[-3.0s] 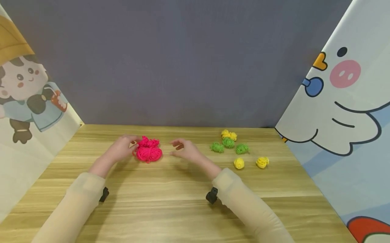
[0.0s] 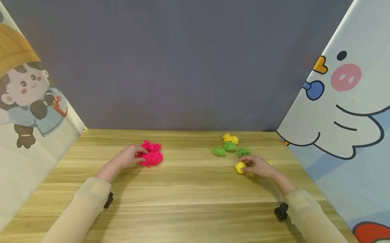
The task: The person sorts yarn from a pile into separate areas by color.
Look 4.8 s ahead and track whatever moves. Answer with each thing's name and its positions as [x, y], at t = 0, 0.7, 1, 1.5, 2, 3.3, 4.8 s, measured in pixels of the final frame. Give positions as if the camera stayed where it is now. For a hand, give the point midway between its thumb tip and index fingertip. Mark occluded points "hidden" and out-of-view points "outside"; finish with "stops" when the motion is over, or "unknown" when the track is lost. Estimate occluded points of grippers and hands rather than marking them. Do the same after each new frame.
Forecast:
round yellow yarn ball: [240, 167] [239, 168] [240, 168] [239, 166] [235, 163] [205, 162] [171, 174]
right hand: [242, 167] [240, 168] [240, 168] [239, 166] [235, 164] [205, 162] [171, 175]

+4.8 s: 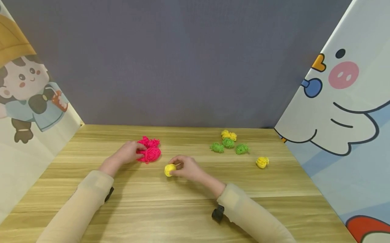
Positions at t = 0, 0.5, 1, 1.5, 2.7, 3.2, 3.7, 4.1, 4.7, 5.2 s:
right hand: [169, 171] [166, 171] [164, 170] [166, 169] [184, 152] [200, 146] [221, 142] [238, 140] [255, 144] [264, 150]

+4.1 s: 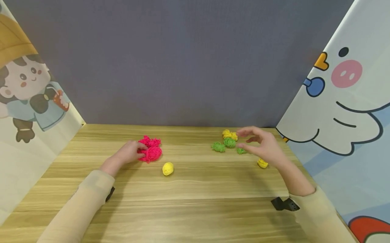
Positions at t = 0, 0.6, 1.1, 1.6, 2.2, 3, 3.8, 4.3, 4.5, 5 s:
oval yellow yarn ball: [263, 163] [263, 163] [263, 163] [263, 163] [263, 162] [264, 160] [263, 157] [260, 153] [258, 151] [253, 148]
right hand: [240, 140] [257, 144] [266, 149] [269, 153] [264, 158] [262, 162] [261, 160] [258, 156] [256, 154] [250, 151]

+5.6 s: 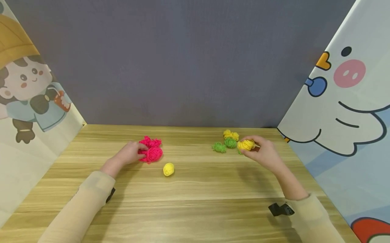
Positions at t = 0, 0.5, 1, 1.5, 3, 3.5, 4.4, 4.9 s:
oval yellow yarn ball: [246, 145] [238, 144] [225, 145] [212, 147] [183, 162] [182, 165] stops
right hand: [243, 147] [236, 146] [223, 147] [209, 150] [181, 166] [179, 169] stops

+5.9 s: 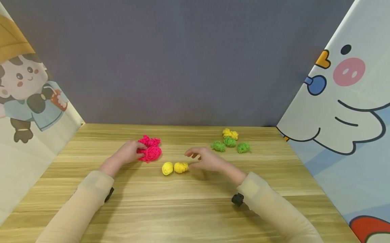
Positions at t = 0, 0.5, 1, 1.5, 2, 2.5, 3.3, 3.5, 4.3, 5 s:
right hand: [188, 162] [200, 152] [214, 143] [226, 137] [232, 132] [236, 129] [237, 130] [236, 131] [235, 135] [237, 135]

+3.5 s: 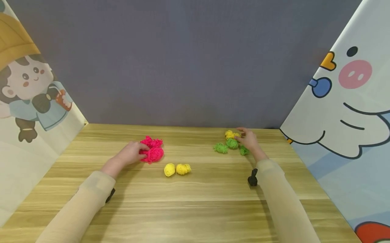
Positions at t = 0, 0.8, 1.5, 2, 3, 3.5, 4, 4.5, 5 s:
loose yellow yarn bundle: [232, 135] [232, 135] [234, 135] [236, 133] [237, 128] [239, 126] [235, 124] [230, 125] [223, 130]
right hand: [238, 133] [238, 137] [239, 137] [242, 135] [244, 130] [245, 127] [242, 125] [236, 127] [230, 133]

